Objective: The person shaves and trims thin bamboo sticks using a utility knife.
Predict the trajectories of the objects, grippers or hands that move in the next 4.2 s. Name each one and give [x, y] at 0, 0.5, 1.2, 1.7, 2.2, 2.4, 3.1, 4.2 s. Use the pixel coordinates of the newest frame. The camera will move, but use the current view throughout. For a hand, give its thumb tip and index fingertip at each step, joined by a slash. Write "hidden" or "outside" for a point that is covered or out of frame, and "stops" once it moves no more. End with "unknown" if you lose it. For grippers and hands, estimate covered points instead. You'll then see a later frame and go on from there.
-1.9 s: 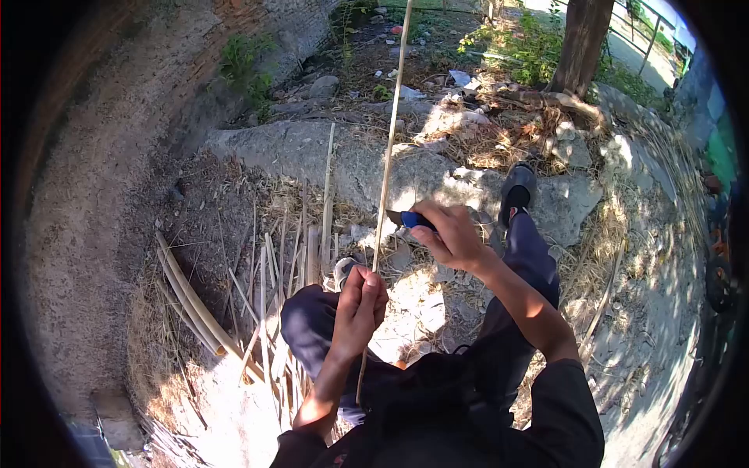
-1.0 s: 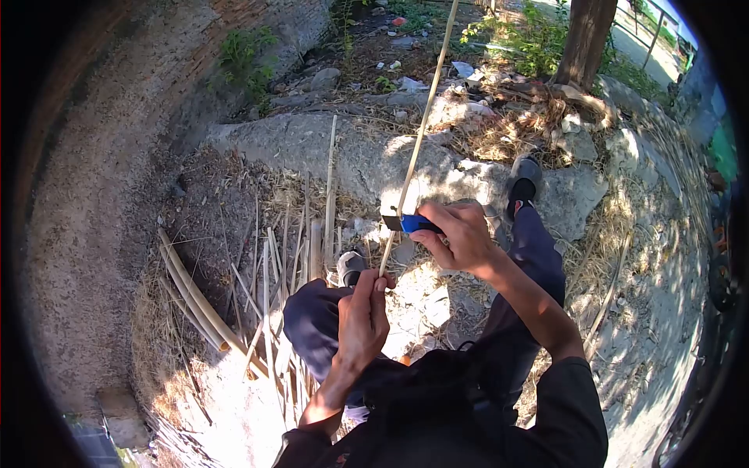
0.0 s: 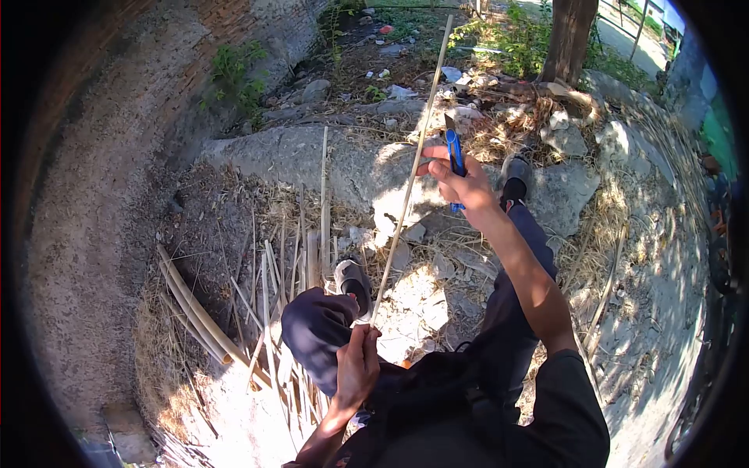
thin bamboo stick: [406, 201] [410, 213] [380, 206] [373, 215] [382, 234] [363, 247] [400, 217] [377, 225]
blue utility knife: [455, 157] [451, 161] [404, 193] [390, 202] [430, 147] [452, 129] [432, 177] [390, 214]
left hand: [372, 332]/[374, 334] [386, 290]/[376, 269] [381, 220]/[395, 224] [373, 225]/[384, 238] [375, 262]/[384, 276] [363, 278]/[373, 291] [397, 227]/[410, 237] [377, 232]/[385, 248]
right hand: [429, 163]/[423, 154] [424, 180]/[425, 175] [400, 200]/[408, 191] [390, 210]/[396, 198] [425, 151]/[434, 150] [452, 133]/[451, 144] [405, 191]/[406, 190] [389, 219]/[394, 207]

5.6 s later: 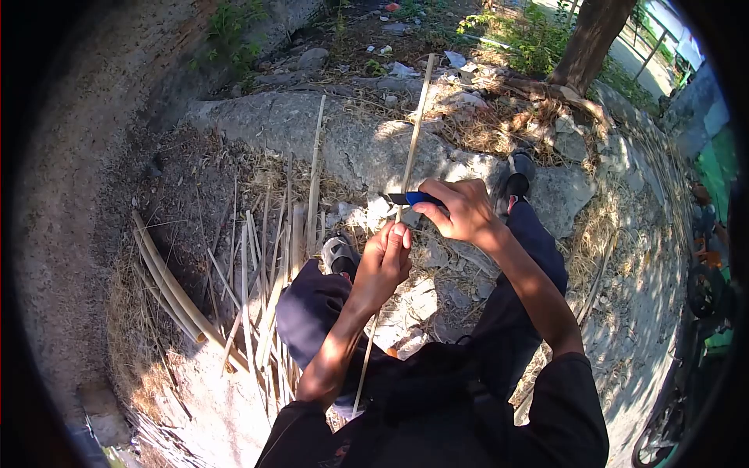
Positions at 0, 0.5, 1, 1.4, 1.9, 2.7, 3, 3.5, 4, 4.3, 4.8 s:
thin bamboo stick: [398, 218] [405, 224] [406, 223] [400, 228] [371, 264] [314, 356] [417, 350] [502, 344] [537, 321] [530, 345] [516, 355]
blue utility knife: [418, 199] [474, 131] [431, 197] [435, 180] [422, 147] [632, 194] [619, 264] [597, 305] [611, 277] [613, 292] [564, 330]
left hand: [400, 225]/[408, 245] [404, 234]/[414, 253] [406, 233]/[418, 249] [402, 242]/[410, 261] [371, 284]/[378, 301] [313, 383]/[329, 389] [414, 373]/[417, 374] [495, 360]/[490, 353] [523, 346]/[528, 327] [517, 368]/[516, 363] [502, 370]/[498, 369]
right hand: [416, 207]/[425, 197] [474, 137]/[474, 137] [427, 208]/[433, 193] [431, 191]/[438, 178] [419, 152]/[423, 143] [632, 180]/[615, 178] [614, 262]/[602, 255] [568, 304]/[583, 285] [587, 279]/[598, 248] [583, 298]/[590, 276] [556, 337]/[558, 324]

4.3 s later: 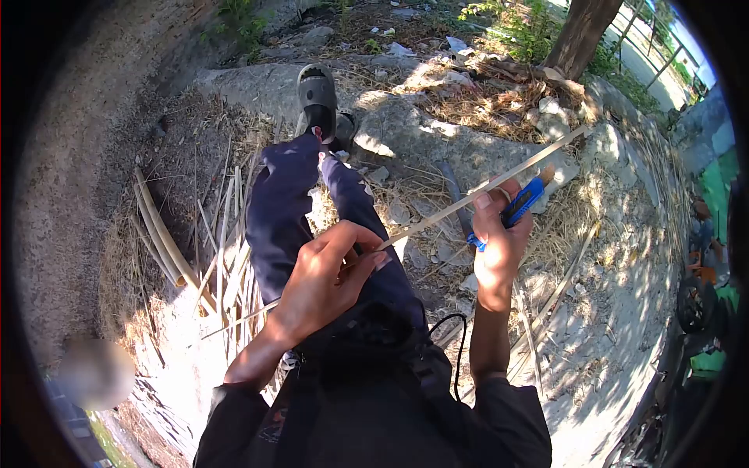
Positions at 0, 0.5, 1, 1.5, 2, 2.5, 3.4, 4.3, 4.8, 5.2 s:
thin bamboo stick: [400, 235] [389, 248] [386, 250] [383, 251] [370, 253] [332, 247] [363, 235] [367, 238] [374, 234] [366, 234]
blue utility knife: [522, 202] [460, 240] [422, 257] [418, 253] [475, 216] [535, 209] [401, 234] [398, 240] [407, 235] [446, 222]
left hand: [381, 255]/[375, 244] [373, 261]/[368, 259] [372, 260]/[375, 249] [369, 260]/[375, 254] [359, 262]/[364, 254] [322, 258]/[323, 252] [352, 240]/[358, 258] [360, 244]/[362, 254] [367, 240]/[370, 249] [357, 243]/[358, 253]
right hand: [477, 201]/[489, 182] [449, 247]/[454, 234] [410, 265]/[421, 250] [407, 259]/[419, 246] [472, 218]/[478, 214] [534, 205]/[530, 213] [394, 241]/[400, 233] [389, 246]/[404, 234] [402, 237]/[416, 227] [436, 226]/[444, 222]

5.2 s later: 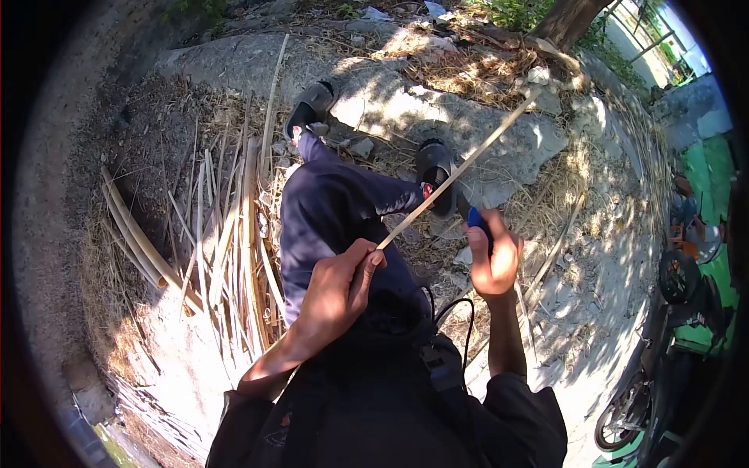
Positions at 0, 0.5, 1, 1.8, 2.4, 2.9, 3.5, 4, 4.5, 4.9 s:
thin bamboo stick: [387, 240] [394, 245] [392, 242] [383, 257] [385, 260] [345, 263] [379, 261] [394, 271] [394, 273] [391, 289]
blue utility knife: [475, 220] [435, 246] [439, 237] [514, 180] [515, 184] [507, 213] [490, 219] [430, 262] [433, 262] [519, 215]
left hand: [379, 253]/[378, 262] [382, 257]/[389, 247] [381, 257]/[387, 244] [374, 277]/[376, 265] [374, 278]/[377, 261] [330, 278]/[335, 276] [365, 278]/[380, 286] [383, 281]/[396, 292] [382, 288]/[388, 298] [373, 306]/[378, 309]
right hand: [465, 226]/[471, 219] [423, 255]/[438, 236] [428, 243]/[446, 228] [509, 180]/[513, 179] [507, 186]/[515, 183] [505, 201]/[503, 219] [484, 228]/[477, 230] [425, 271]/[434, 247] [428, 269]/[439, 254] [508, 215]/[513, 213]

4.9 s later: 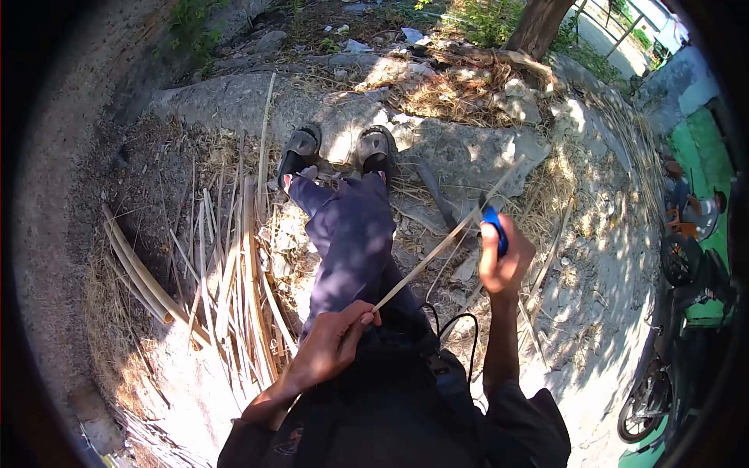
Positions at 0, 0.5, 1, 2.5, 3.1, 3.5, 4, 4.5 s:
thin bamboo stick: [382, 302] [340, 293] [386, 259] [380, 267] [367, 292] [354, 269] [381, 260] [388, 266]
blue utility knife: [493, 222] [525, 204] [479, 204] [422, 260] [528, 179] [491, 230] [461, 228] [419, 260]
left hand: [366, 317]/[371, 321] [328, 306]/[336, 310] [371, 273]/[383, 285] [364, 283]/[371, 266] [351, 308]/[355, 296] [341, 282]/[351, 285] [371, 267]/[380, 278] [380, 271]/[384, 288]
right hand: [482, 224]/[487, 222] [524, 200]/[521, 207] [445, 213]/[449, 193] [410, 268]/[420, 248] [522, 181]/[520, 181] [491, 227]/[494, 234] [453, 235]/[458, 229] [409, 270]/[422, 255]

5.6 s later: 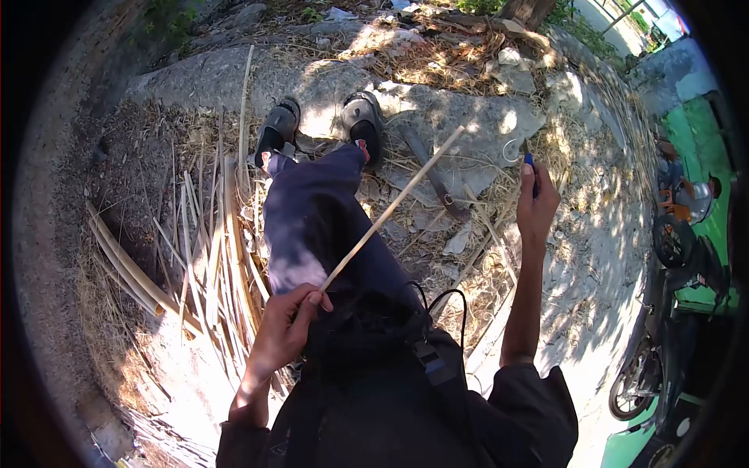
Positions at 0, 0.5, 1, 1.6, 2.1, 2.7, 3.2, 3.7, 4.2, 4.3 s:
thin bamboo stick: [330, 278] [324, 246] [338, 235] [387, 235] [397, 228] [394, 228] [404, 223] [395, 246] [404, 250] [403, 250]
blue utility knife: [529, 163] [450, 241] [435, 238] [475, 194] [500, 185] [516, 171] [414, 247] [435, 238] [455, 232] [454, 237]
left hand: [316, 295]/[326, 309] [310, 256]/[318, 271] [324, 244]/[339, 258] [375, 251]/[373, 252] [380, 268]/[369, 245] [350, 263]/[354, 273] [359, 268]/[366, 280] [359, 285]/[361, 291] [356, 295]/[358, 310] [354, 297]/[355, 314]
right hand: [527, 166]/[526, 173] [446, 248]/[452, 242] [432, 242]/[435, 240] [430, 202]/[423, 188] [453, 187]/[449, 177] [501, 165]/[480, 150] [397, 263]/[407, 234] [420, 245]/[431, 222] [438, 235]/[449, 216] [437, 240]/[455, 219]

